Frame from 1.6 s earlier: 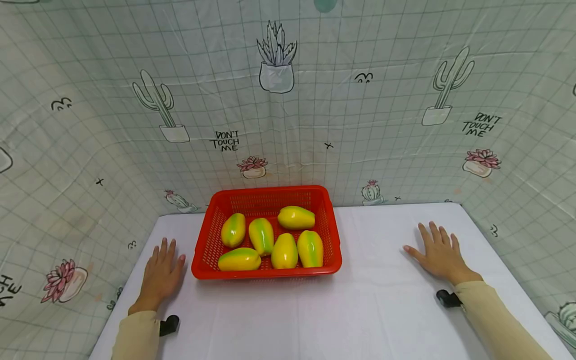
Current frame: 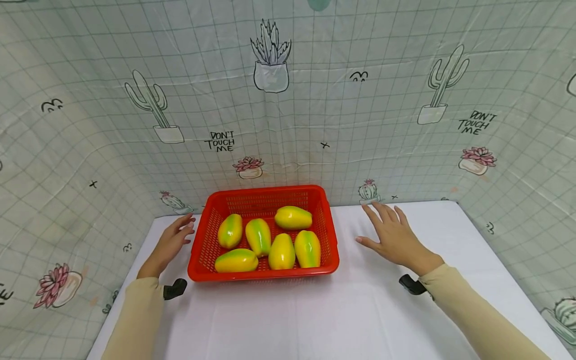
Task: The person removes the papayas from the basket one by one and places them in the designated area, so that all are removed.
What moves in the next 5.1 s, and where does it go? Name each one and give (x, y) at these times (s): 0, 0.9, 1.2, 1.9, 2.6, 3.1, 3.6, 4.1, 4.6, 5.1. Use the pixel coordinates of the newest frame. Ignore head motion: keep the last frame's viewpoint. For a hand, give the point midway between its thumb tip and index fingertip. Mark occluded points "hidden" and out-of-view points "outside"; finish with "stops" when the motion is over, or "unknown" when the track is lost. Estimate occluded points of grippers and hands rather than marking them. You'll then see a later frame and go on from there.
yellow-green papaya: (307, 249) (307, 249) (307, 249) (307, 249) (307, 249) (305, 250) (306, 250) (306, 250) (305, 247) (312, 225)
right hand: (362, 222) (338, 217) (331, 217) (311, 233) (301, 244) (302, 249) (304, 252) (305, 253) (304, 249) (311, 226)

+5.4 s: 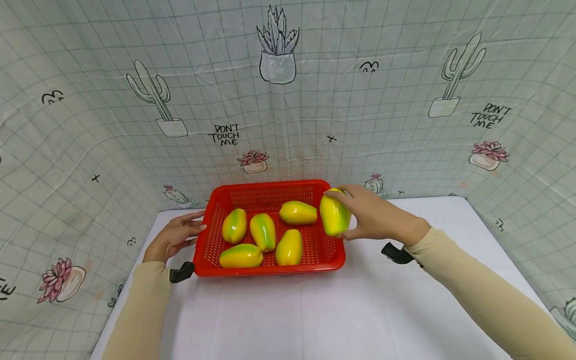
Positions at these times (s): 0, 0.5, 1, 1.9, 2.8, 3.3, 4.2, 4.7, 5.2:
yellow-green papaya: (335, 212) (360, 209) (375, 215) (374, 212) (366, 213) stops
right hand: (335, 215) (359, 212) (373, 219) (373, 214) (365, 215) (364, 217) (366, 211) (354, 205) (333, 210)

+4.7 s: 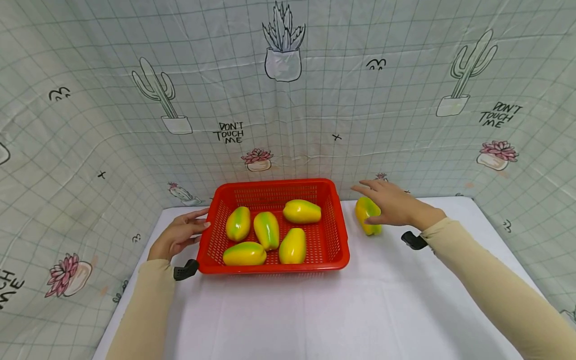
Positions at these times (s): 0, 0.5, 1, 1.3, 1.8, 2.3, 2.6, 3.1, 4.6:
right hand: (359, 205) (338, 210) (317, 220) (308, 226) (299, 236) (293, 242) (291, 244) (289, 249) (299, 244)

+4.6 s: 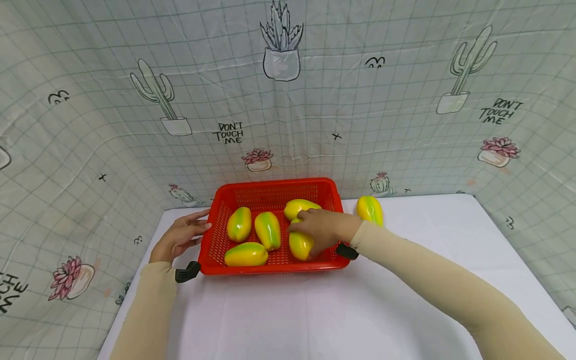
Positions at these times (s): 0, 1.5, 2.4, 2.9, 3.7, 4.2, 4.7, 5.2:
yellow-green papaya: (301, 240) (389, 211) (409, 218) (407, 217) (398, 216) stops
right hand: (300, 243) (386, 214) (405, 220) (404, 220) (396, 217) (397, 216) (397, 217) (397, 211)

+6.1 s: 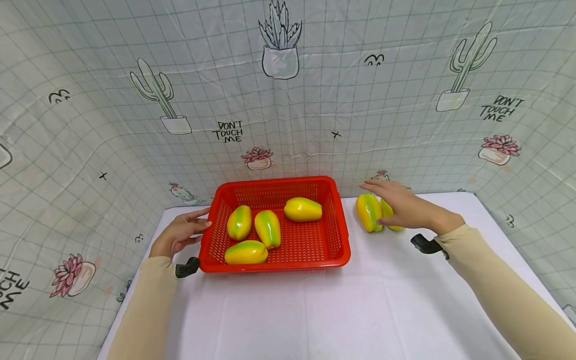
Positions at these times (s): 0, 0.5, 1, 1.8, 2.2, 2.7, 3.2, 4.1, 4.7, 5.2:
yellow-green papaya: (302, 209) (302, 209) (302, 209) (302, 209) (303, 210) (302, 210) (301, 214) (303, 216) (302, 224) (301, 221)
right hand: (369, 203) (346, 200) (327, 205) (309, 206) (304, 210) (304, 213) (304, 214) (305, 216) (302, 223) (302, 221)

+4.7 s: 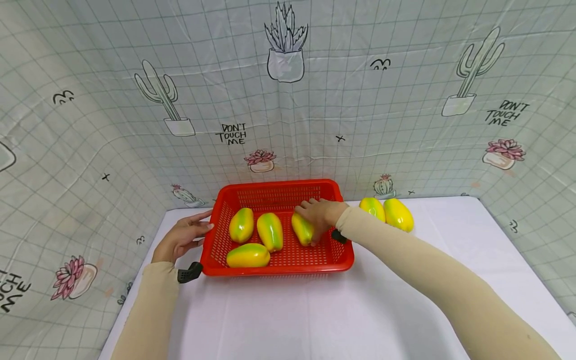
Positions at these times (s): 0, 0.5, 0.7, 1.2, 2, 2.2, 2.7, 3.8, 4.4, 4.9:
yellow-green papaya: (304, 227) (304, 223) (308, 216) (324, 209) (376, 210) (390, 209) (418, 212) (433, 218) (428, 220) (426, 217)
right hand: (305, 226) (305, 224) (308, 218) (324, 210) (376, 210) (391, 210) (417, 214) (431, 219) (427, 221) (426, 217)

